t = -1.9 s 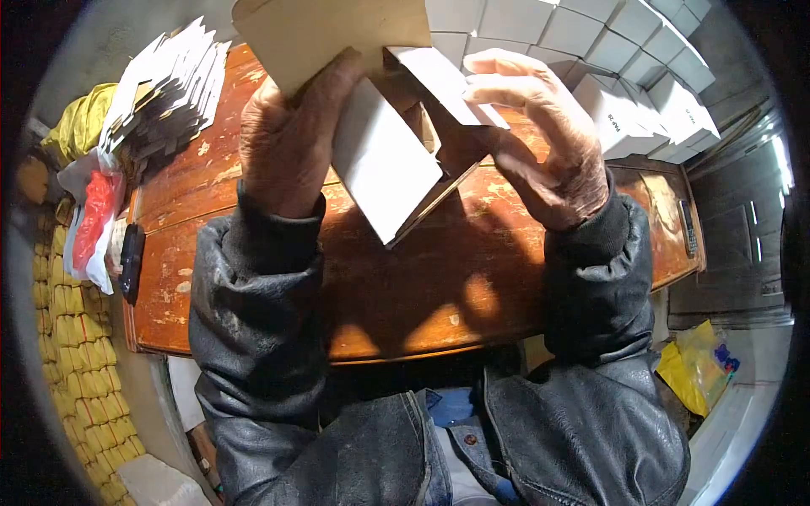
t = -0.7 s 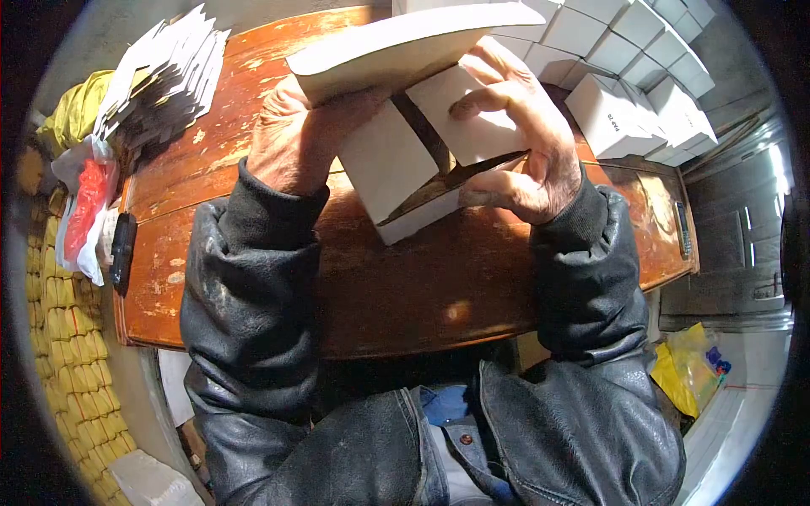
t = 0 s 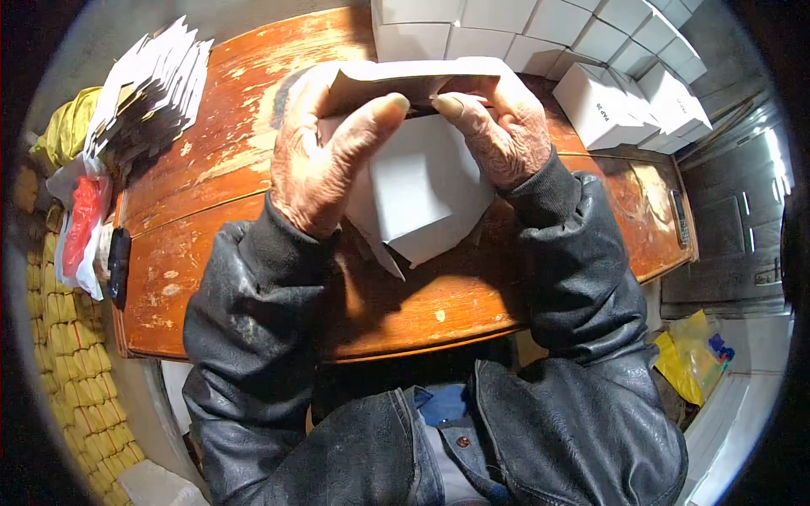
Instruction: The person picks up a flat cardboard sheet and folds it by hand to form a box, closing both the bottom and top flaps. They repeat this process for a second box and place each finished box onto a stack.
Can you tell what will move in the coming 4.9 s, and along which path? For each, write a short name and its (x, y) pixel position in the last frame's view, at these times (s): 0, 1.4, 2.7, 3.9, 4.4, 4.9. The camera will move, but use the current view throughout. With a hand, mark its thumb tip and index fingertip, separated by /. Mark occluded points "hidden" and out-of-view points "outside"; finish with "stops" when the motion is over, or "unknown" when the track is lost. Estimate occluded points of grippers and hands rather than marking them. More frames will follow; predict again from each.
white cardboard box: (415, 177) (419, 188) (419, 155) (439, 172) stops
left hand: (395, 102)/(386, 83) (376, 112)/(381, 98) (344, 89)/(362, 88) (415, 145)/(402, 101) (389, 122)/(403, 100) (392, 134)/(401, 112)
right hand: (436, 108)/(446, 78) (454, 100)/(439, 91) (509, 84)/(499, 85) (490, 97)/(477, 67) (470, 116)/(458, 93) (481, 108)/(464, 78)

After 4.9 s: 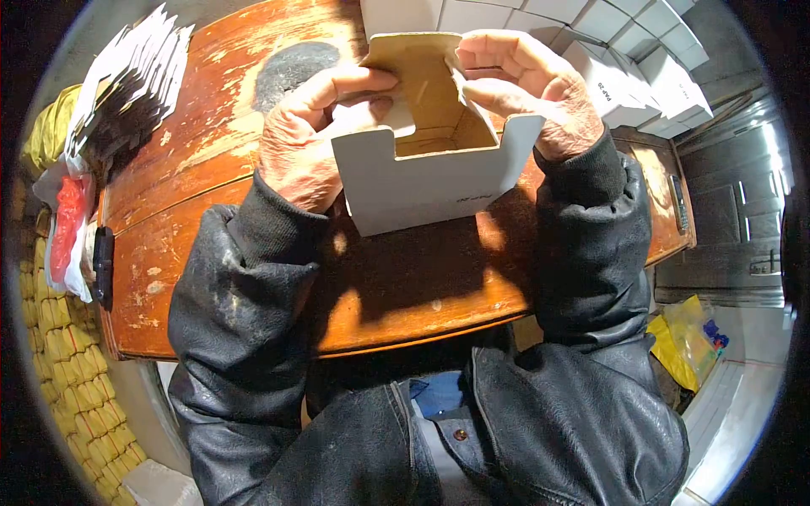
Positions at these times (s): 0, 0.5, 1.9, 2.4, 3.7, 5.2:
white cardboard box: (430, 149) (435, 149) (436, 150) (436, 156) (428, 166) (430, 171)
left hand: (381, 108)/(390, 84) (416, 129)/(393, 67) (380, 107)/(372, 59) (401, 118)/(411, 74) (350, 114)/(384, 96) (395, 122)/(400, 96)
right hand: (481, 78)/(462, 47) (489, 100)/(470, 24) (473, 117)/(464, 64) (464, 108)/(443, 75) (438, 145)/(434, 98) (456, 127)/(442, 101)

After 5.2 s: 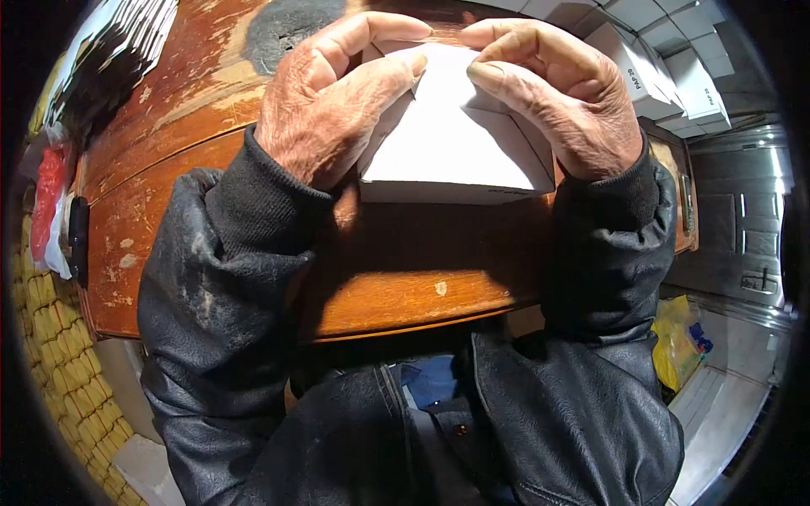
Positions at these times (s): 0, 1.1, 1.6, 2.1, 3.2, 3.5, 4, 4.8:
white cardboard box: (449, 133) (515, 69) (592, 55) stops
left hand: (415, 68)/(421, 42) (381, 24)/(380, 5) (387, 59)/(393, 23) (416, 79)/(416, 61) unknown
right hand: (493, 82)/(476, 50) (570, 124)/(596, 43) (608, 52)/(637, 39) (499, 71)/(505, 60) (452, 95)/(461, 83) (454, 97)/(462, 83) (457, 102)/(465, 83) (459, 108)/(464, 85)

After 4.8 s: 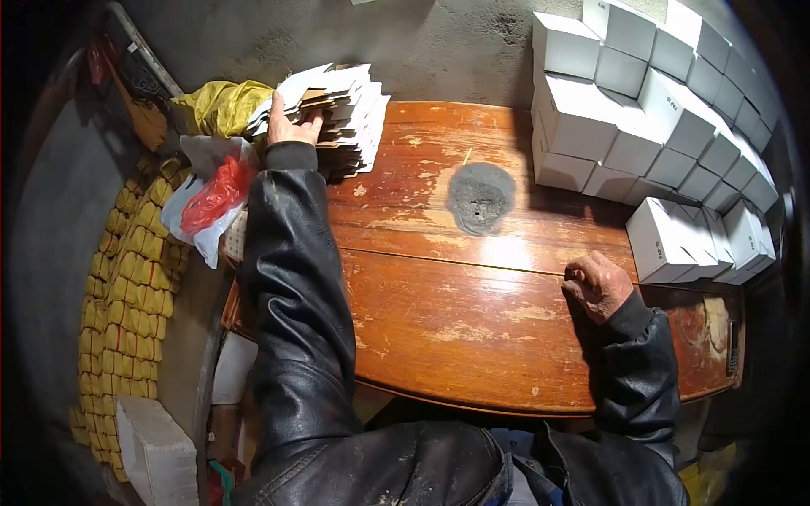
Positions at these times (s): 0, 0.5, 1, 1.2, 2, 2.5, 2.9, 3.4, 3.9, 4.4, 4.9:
bundle of flat white cardboard sheets: (316, 91) (312, 94) (319, 90) (359, 112) (464, 243) (467, 246) (464, 248) (461, 265) (460, 275) (483, 255) (483, 255)
white cardboard box blank with brown interior: hidden hidden hidden hidden (471, 246) (469, 245) (467, 240) (461, 235) (464, 220) (532, 132) (600, 165)
left hand: (272, 93)/(282, 99) (301, 126)/(299, 113) (285, 126)/(283, 122) (293, 162)/(290, 146) (396, 220)/(406, 198) (408, 212)/(409, 191) (410, 195)/(408, 191) (398, 186)/(405, 190) (374, 173)/(408, 187) (382, 181)/(399, 188) (490, 171)/(488, 153)
right hand: (571, 285)/(576, 272) (572, 285)/(576, 271) (573, 292)/(577, 279) (575, 294)/(580, 281) (567, 267)/(554, 262) (533, 278)/(544, 244) (536, 260)/(545, 240) (528, 251)/(539, 233) (547, 238)/(550, 231) (596, 210)/(597, 195) (640, 242)/(631, 247)

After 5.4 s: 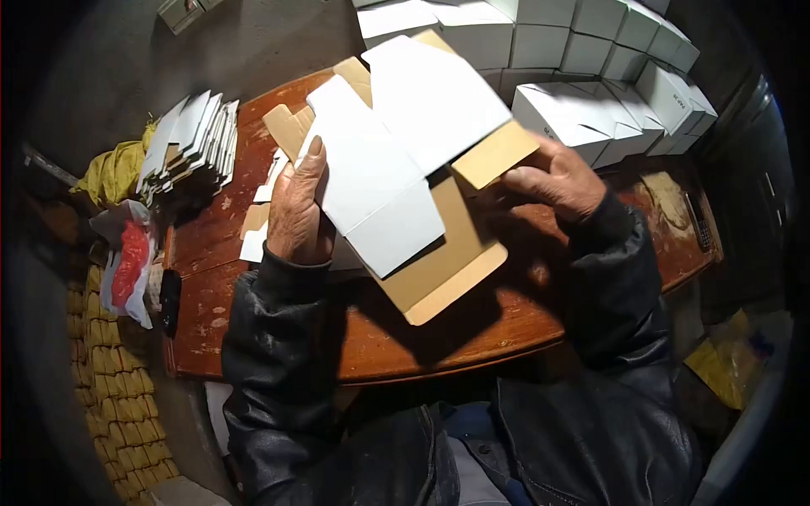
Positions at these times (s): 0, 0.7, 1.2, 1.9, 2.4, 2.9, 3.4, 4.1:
white cardboard box blank with brown interior: (402, 164) (434, 162) (432, 210) (472, 220) (481, 223) (467, 232) (470, 233) (467, 215)
left hand: (317, 136)/(347, 129) (353, 152)/(379, 153) (338, 155)/(384, 143) (419, 190)/(408, 153) (426, 208)/(427, 168) (439, 246)/(437, 172) (411, 320)/(441, 187) (442, 218)/(440, 170)
right hand: (512, 176)/(491, 146) (564, 116)/(535, 107) (496, 169)/(473, 137) (503, 151)/(500, 122) (507, 143)/(498, 135) (526, 274)/(501, 187) (512, 253)/(493, 183) (505, 230)/(505, 179)

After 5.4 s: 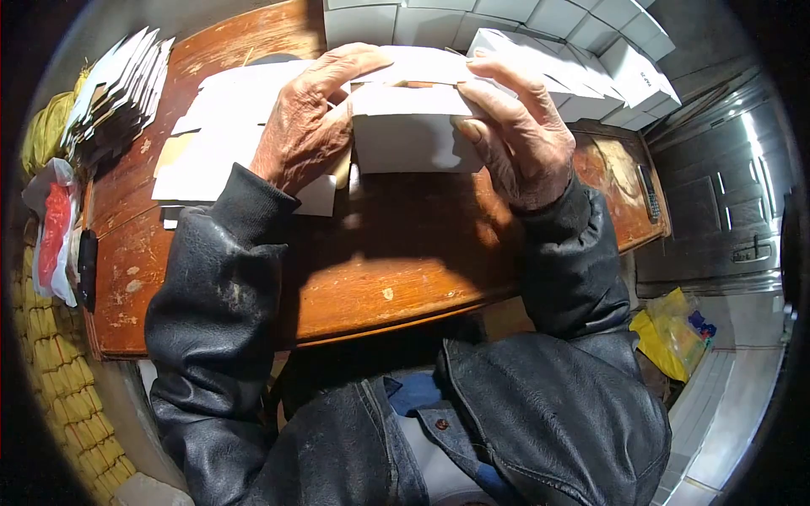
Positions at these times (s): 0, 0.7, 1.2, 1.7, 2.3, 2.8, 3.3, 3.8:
white cardboard box blank with brown interior: (418, 111) (418, 111) (424, 112) (425, 107) (445, 115) (449, 110) (436, 119) (441, 128)
left hand: (383, 91)/(389, 60) (358, 98)/(379, 61) (363, 69)/(368, 68) (393, 100)/(400, 61) (403, 129)/(403, 97) (411, 122)/(386, 74) (389, 164)/(390, 73) (411, 174)/(381, 105)
right hand: (459, 127)/(467, 87) (471, 107)/(471, 86) (474, 107)/(476, 89) (488, 98)/(485, 70) (512, 84)/(501, 81) (509, 98)/(496, 73) (486, 152)/(500, 69) (512, 130)/(526, 109)

